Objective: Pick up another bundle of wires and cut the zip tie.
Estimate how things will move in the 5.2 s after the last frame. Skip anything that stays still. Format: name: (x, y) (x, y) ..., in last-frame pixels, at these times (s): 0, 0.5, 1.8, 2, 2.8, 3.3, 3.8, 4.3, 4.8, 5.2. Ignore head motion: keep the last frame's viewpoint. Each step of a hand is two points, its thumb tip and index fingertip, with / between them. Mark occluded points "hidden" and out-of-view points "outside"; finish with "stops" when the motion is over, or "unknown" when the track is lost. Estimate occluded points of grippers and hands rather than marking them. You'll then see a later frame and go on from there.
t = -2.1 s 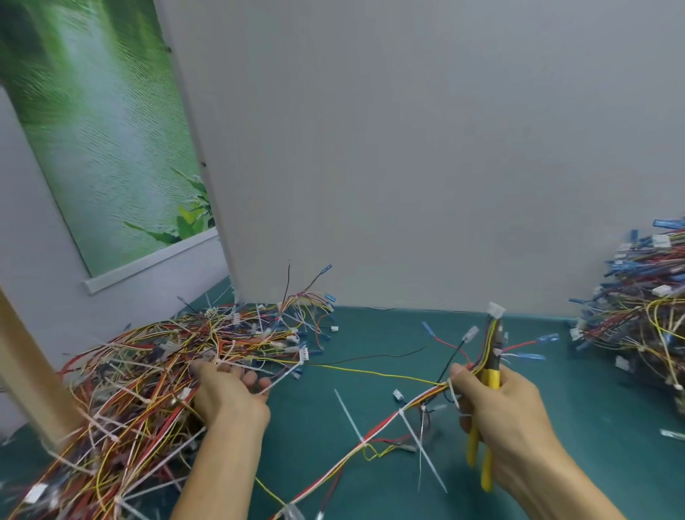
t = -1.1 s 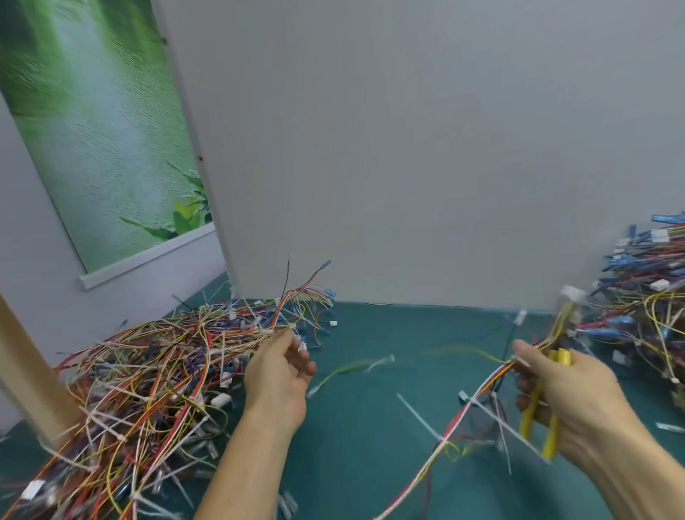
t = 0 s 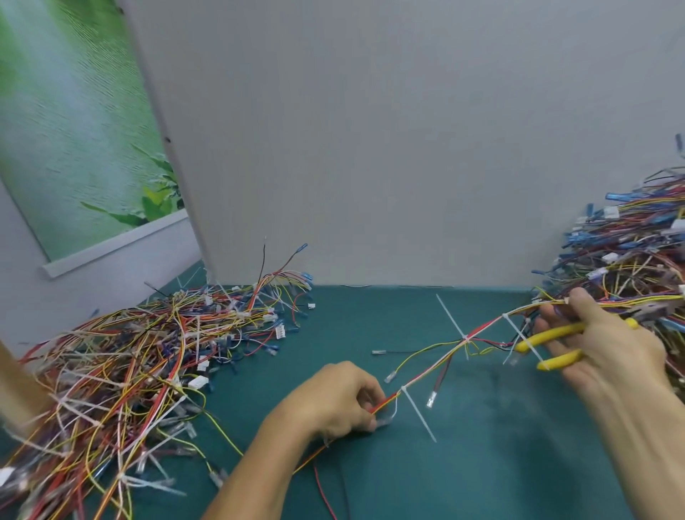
yellow-handled wire cutters: (578, 339) (650, 364) (615, 376) (589, 398) (549, 453) (546, 496) (467, 349) (403, 366) (472, 336) (618, 493)
zip-tied multicolored wire bundle: (467, 340) (504, 349) (466, 488) (466, 487) (438, 498) outside outside stops
left hand: (375, 424)/(384, 411) (345, 368)/(365, 366) (324, 371)/(320, 379) (343, 399)/(315, 406) (325, 413)/(329, 413) (326, 435)/(328, 428) (326, 403)/(326, 398) (324, 399)/(325, 395) (337, 402)/(335, 401) (329, 395)/(330, 388)
right hand: (570, 285)/(567, 298) (632, 301)/(631, 316) (566, 374)/(599, 395) (572, 428)/(557, 411) (537, 467)/(547, 469) (526, 506)/(548, 512) (453, 363)/(469, 361) (408, 368)/(400, 369) (461, 344)/(473, 347) outside/(598, 502)

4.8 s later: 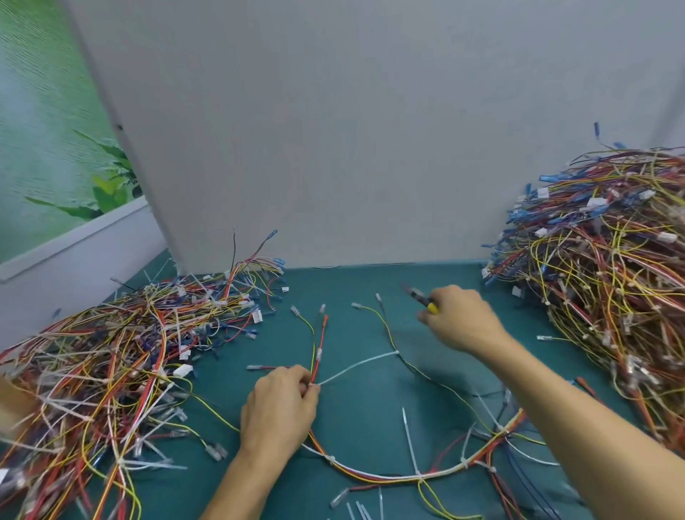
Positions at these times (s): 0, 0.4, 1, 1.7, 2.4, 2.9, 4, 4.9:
yellow-handled wire cutters: (430, 306) (538, 416) (483, 415) (559, 374) (506, 428) (496, 401) (499, 414) (556, 383)
zip-tied multicolored wire bundle: (418, 477) (418, 476) (393, 460) (409, 460) (396, 460) (394, 459) (392, 455) (396, 453)
left hand: (316, 373)/(314, 373) (309, 368)/(309, 362) (334, 448)/(341, 443) (424, 419)/(428, 410) (477, 443)/(479, 416) (473, 441)/(480, 428) (473, 436)/(483, 423) (487, 405)/(486, 406)
right hand: (421, 314)/(431, 315) (524, 443)/(524, 425) (461, 427)/(488, 417) (521, 363)/(515, 354) (491, 430)/(500, 427) (488, 409)/(497, 405) (477, 417)/(500, 423) (547, 407)/(556, 395)

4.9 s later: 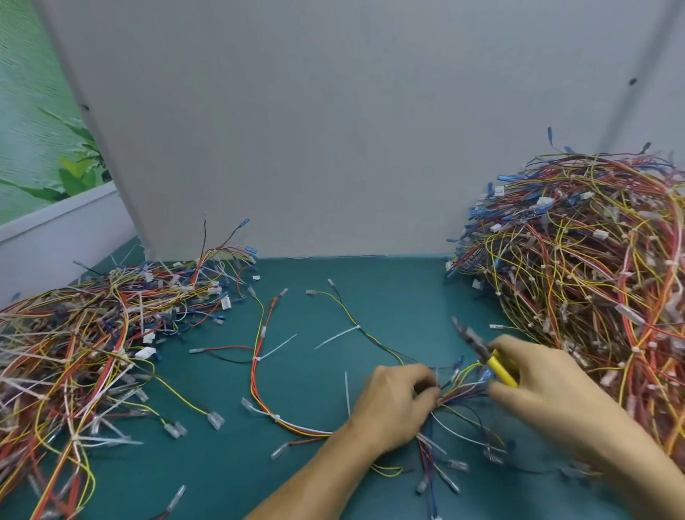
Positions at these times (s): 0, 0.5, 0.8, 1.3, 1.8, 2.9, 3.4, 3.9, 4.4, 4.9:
yellow-handled wire cutters: (493, 362) (488, 408) (487, 410) (485, 416) (482, 417) (476, 427) (471, 470) (465, 466) stops
zip-tied multicolored wire bundle: (351, 430) (351, 430) (351, 430) (352, 432) (351, 432) (393, 430) (362, 443) (364, 449) stops
left hand: (436, 385)/(436, 386) (431, 380)/(433, 388) (431, 380)/(433, 387) (439, 385)/(437, 389) (437, 385)/(438, 391) (377, 408)/(395, 401) (423, 430)/(433, 415) (427, 417)/(423, 421) (426, 414)/(423, 418) (422, 414)/(418, 421)
right hand: (486, 384)/(492, 373) (501, 397)/(483, 389) (497, 400)/(481, 391) (501, 409)/(483, 403) (488, 405)/(479, 399) (477, 433)/(465, 388) outside/(507, 501) outside/(498, 494) outside/(492, 496) (467, 472)/(465, 453)

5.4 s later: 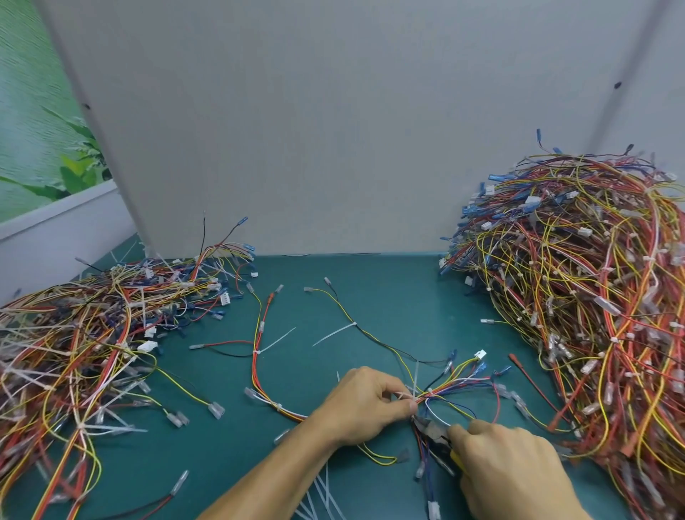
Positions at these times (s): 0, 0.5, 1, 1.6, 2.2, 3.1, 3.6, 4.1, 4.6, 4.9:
yellow-handled wire cutters: (449, 450) (453, 452) (457, 441) (443, 432) (432, 431) (431, 426) (419, 417) (401, 423) (400, 418) (405, 422)
zip-tied multicolored wire bundle: (358, 439) (351, 423) (351, 423) (360, 428) (358, 423) (361, 423) (349, 422) (349, 422) (347, 421) (353, 418)
bunch of white zip tie offcuts: hidden (377, 341) (359, 335) (357, 359) (356, 357) (357, 357) (323, 335) (340, 380) (341, 396) (344, 403)
single white zip tie tail: hidden (382, 390) hidden hidden (380, 376) (383, 375) (359, 369) stops
left hand: (415, 400)/(412, 408) (369, 355)/(365, 365) (358, 363)/(354, 362) (398, 408)/(400, 394) (389, 390)/(391, 388) (391, 392)/(393, 390) (336, 357)/(349, 352) (338, 384)/(347, 373) (347, 418)/(348, 388) (346, 413)/(352, 413)
right hand: (456, 446)/(445, 422) (448, 453)/(447, 431) (492, 513)/(475, 464) (470, 498)/(458, 455) (433, 427)/(427, 409) (422, 419)/(411, 386) (417, 410)/(413, 400) (407, 423)/(415, 414) (404, 415)/(409, 409) (407, 421)/(415, 416)

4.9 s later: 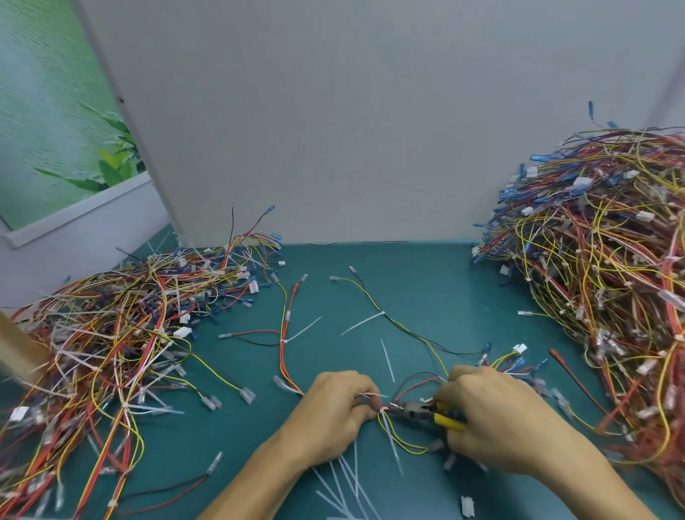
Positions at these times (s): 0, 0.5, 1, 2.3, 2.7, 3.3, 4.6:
yellow-handled wire cutters: (437, 417) (440, 418) (424, 415) (420, 418) (420, 417) (438, 414) (401, 407)
zip-tied multicolored wire bundle: (382, 410) (385, 411) (379, 410) (380, 418) (379, 417) (399, 419) (399, 419)
bunch of white zip tie offcuts: (372, 395) (373, 398) (364, 379) (363, 385) (363, 384) (320, 306) (346, 368)
left hand: (374, 405)/(381, 404) (397, 415)/(385, 401) (376, 389)/(375, 396) (375, 395)/(379, 402) (376, 394)/(378, 401) (326, 326)/(323, 346) (356, 377)/(357, 374)
right hand: (439, 416)/(447, 411) (444, 418)/(452, 413) (435, 415)/(437, 409) (442, 414)/(430, 413) (444, 412)/(434, 412) (461, 406)/(445, 403) (399, 402)/(410, 393)

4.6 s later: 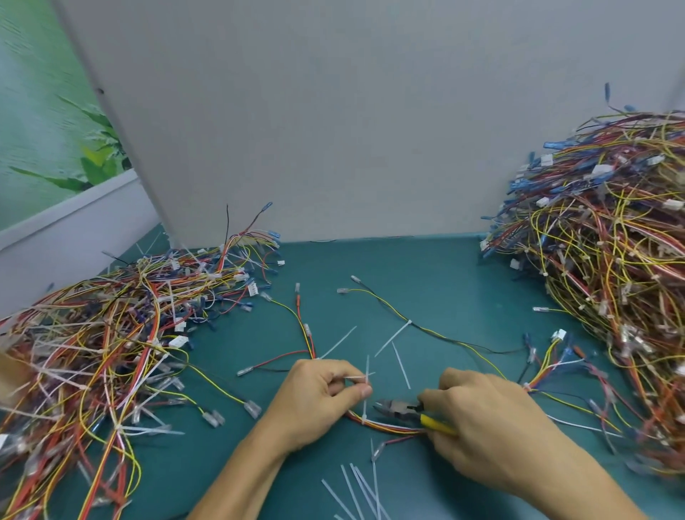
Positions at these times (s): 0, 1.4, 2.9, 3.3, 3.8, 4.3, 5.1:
yellow-handled wire cutters: (422, 417) (411, 428) (401, 428) (429, 437) (415, 393) (369, 409) (368, 414)
zip-tied multicolored wire bundle: (420, 431) (406, 433) (397, 426) (424, 447) (455, 469) (412, 479) (383, 469)
bunch of white zip tie offcuts: (360, 376) (356, 376) (299, 318) (336, 350) (328, 364) (315, 357) (315, 357)
left hand: (372, 387)/(371, 383) (369, 385)/(370, 384) (297, 334)/(316, 337) (347, 353)/(349, 341) (345, 365)/(348, 372) (339, 359)/(334, 367) (339, 359)/(332, 371)
right hand: (420, 413)/(430, 402) (420, 428)/(427, 423) (413, 430)/(406, 413) (447, 444)/(447, 435) (420, 404)/(427, 397) (380, 427)/(394, 413) (379, 431)/(395, 422)

